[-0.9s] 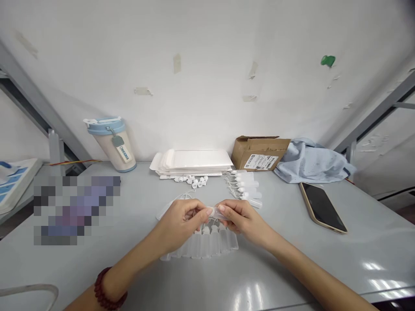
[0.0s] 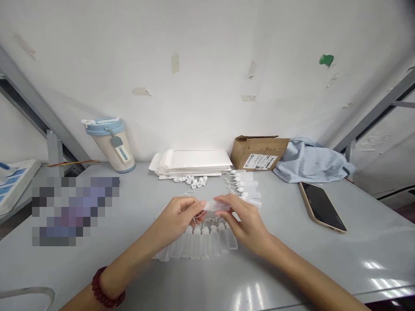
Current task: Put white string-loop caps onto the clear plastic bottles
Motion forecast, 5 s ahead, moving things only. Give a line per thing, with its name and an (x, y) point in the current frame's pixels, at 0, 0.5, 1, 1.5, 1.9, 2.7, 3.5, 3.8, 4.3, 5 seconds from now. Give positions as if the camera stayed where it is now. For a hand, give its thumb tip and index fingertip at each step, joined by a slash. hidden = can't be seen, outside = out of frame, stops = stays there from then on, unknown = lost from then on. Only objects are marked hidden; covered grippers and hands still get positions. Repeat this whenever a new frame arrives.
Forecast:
clear plastic bottle with white cap: (217, 206) (216, 209) (220, 198) (259, 170) (250, 184) (249, 184) (249, 184) (249, 184) (249, 184) hidden
white plastic cap: hidden hidden hidden hidden hidden hidden hidden (176, 181) (169, 190) (186, 198)
left hand: (207, 200)/(204, 220) (210, 203)/(206, 222) (205, 198)/(204, 215) (195, 188)/(196, 196) (197, 191)/(197, 198) (188, 185)/(188, 191) (173, 181)/(176, 179) (176, 182)/(179, 180) (172, 192)/(169, 193) (189, 198)/(188, 200)
right hand: (221, 210)/(214, 201) (221, 209)/(214, 211) (225, 199)/(217, 197) (258, 173)/(260, 169) (252, 186)/(254, 183) (255, 189)/(259, 187) (237, 229)/(249, 238) (237, 230)/(251, 241) (249, 228)/(259, 240) (249, 216)/(257, 224)

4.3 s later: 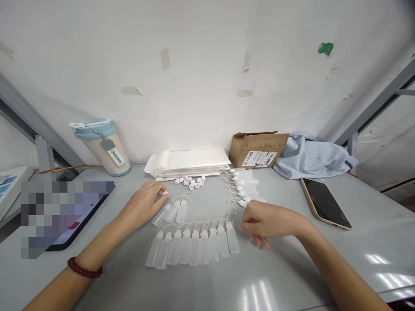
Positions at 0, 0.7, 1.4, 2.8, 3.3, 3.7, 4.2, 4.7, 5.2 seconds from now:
clear plastic bottle: (232, 238) (232, 238) (234, 229) (212, 219) (213, 222) (210, 215) (211, 216) (211, 219) (212, 220)
white plastic cap: (165, 193) (182, 201) (196, 212) (202, 217) (200, 219) (197, 214) (200, 216) stops
left hand: (168, 194)/(166, 196) (185, 201)/(184, 203) (197, 215)/(197, 215) (201, 221)/(208, 215) (203, 224)/(208, 217) (202, 217)/(203, 221) (197, 210)/(193, 231) (197, 212)/(191, 235) (199, 223)/(201, 230)
right hand: (249, 230)/(260, 242) (249, 218)/(257, 226) (234, 228)/(246, 236) (214, 210)/(218, 215) (214, 211)/(218, 217) (211, 222)/(209, 217) (210, 220)/(209, 225) (209, 221)/(211, 233) (210, 220)/(225, 234)

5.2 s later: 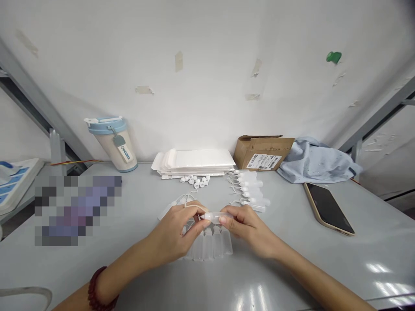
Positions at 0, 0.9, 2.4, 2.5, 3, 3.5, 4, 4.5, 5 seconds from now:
clear plastic bottle: (219, 218) (251, 173) hidden hidden hidden hidden hidden hidden hidden
clear plastic bottle: (227, 242) (227, 242) (227, 242) (227, 242) (233, 236) (223, 218) (218, 219) stops
white plastic cap: (207, 216) (241, 172) hidden hidden hidden hidden hidden hidden hidden
white plastic cap: hidden (197, 185) (195, 206) (196, 206) (202, 214) (208, 220) stops
left hand: (208, 220)/(209, 226) (192, 185)/(199, 186) (191, 208)/(197, 206) (193, 209)/(198, 208) (198, 216)/(204, 216) (209, 222)/(206, 227) (208, 216)/(198, 237) (206, 223)/(211, 223) (210, 220)/(214, 225)
right hand: (219, 217)/(232, 231) (259, 175)/(253, 171) (230, 236)/(246, 242) (229, 236)/(246, 239) (230, 236)/(248, 238) (220, 222)/(227, 220) (222, 220)/(221, 220) (218, 228)/(220, 221) (221, 222)/(221, 220)

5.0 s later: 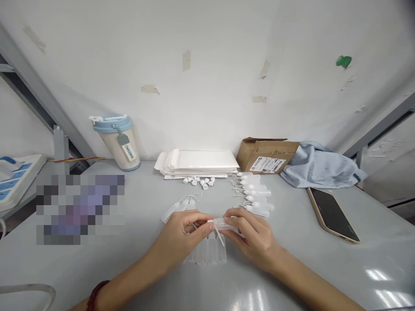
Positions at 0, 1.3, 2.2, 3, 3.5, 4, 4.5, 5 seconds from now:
clear plastic bottle: (225, 224) (224, 229) (224, 228) (224, 229) (227, 231) (228, 221) (259, 194) (260, 198)
white plastic cap: (211, 224) (212, 228) (210, 228) (211, 228) (215, 232) (219, 225) (249, 198) (249, 197)
left hand: (215, 223)/(218, 228) (214, 221)/(212, 233) (211, 219)/(202, 248) (211, 223)/(205, 247) (218, 236)/(212, 248) (213, 229)/(212, 233) (204, 211)/(203, 204) (205, 218)/(207, 211)
right hand: (226, 226)/(226, 224) (221, 232)/(222, 226) (221, 236)/(221, 227) (219, 237)/(222, 229) (223, 233)/(227, 232) (231, 210)/(238, 220) (261, 194)/(266, 195) (263, 201)/(265, 197)

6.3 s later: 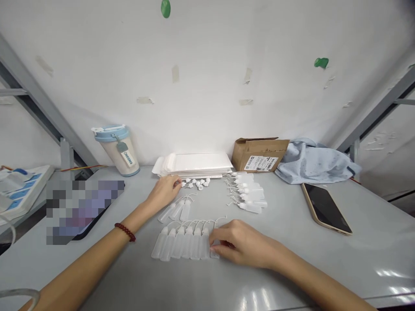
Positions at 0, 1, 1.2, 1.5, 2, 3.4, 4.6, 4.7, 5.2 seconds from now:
clear plastic bottle: (214, 246) (210, 220) (208, 220) (209, 220) (212, 221) (219, 219) (218, 211) stops
white plastic cap: (182, 183) (201, 204) (205, 208) (204, 207) (205, 207) (207, 216) stops
left hand: (180, 184)/(182, 186) (203, 205)/(205, 201) (206, 209)/(207, 206) (206, 208)/(205, 206) (205, 207)/(209, 205) (211, 217)/(214, 220) (211, 216)/(209, 229) (209, 220)/(210, 224) (211, 216)/(207, 237)
right hand: (215, 249)/(212, 252) (217, 233)/(208, 239) (218, 238)/(210, 244) (215, 230)/(216, 236) (218, 223)/(226, 222) (220, 210)/(223, 215) stops

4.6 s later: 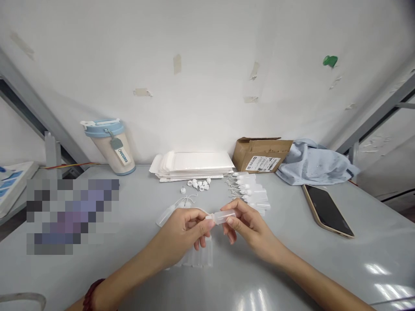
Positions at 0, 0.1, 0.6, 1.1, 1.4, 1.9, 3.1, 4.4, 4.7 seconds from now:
clear plastic bottle: (224, 216) (223, 217) (225, 217) (224, 217) (222, 221) (223, 223) (219, 221) (218, 217) (252, 174)
white plastic cap: (211, 219) (210, 219) (213, 221) (212, 221) (209, 222) (212, 225) (210, 224) (209, 217) (245, 171)
left hand: (216, 222)/(213, 234) (214, 226)/(214, 229) (216, 221)/(212, 243) (216, 220)/(213, 239) (214, 211)/(207, 243) (215, 226)/(205, 243) (217, 225)/(203, 245) (210, 213)/(200, 228) (184, 191)/(188, 190)
right hand: (226, 216)/(224, 218) (227, 215)/(224, 219) (229, 215)/(225, 219) (226, 214)/(224, 220) (220, 224)/(220, 220) (223, 221)/(220, 230) (224, 215)/(220, 227) (223, 214)/(220, 225) (257, 177)/(251, 172)

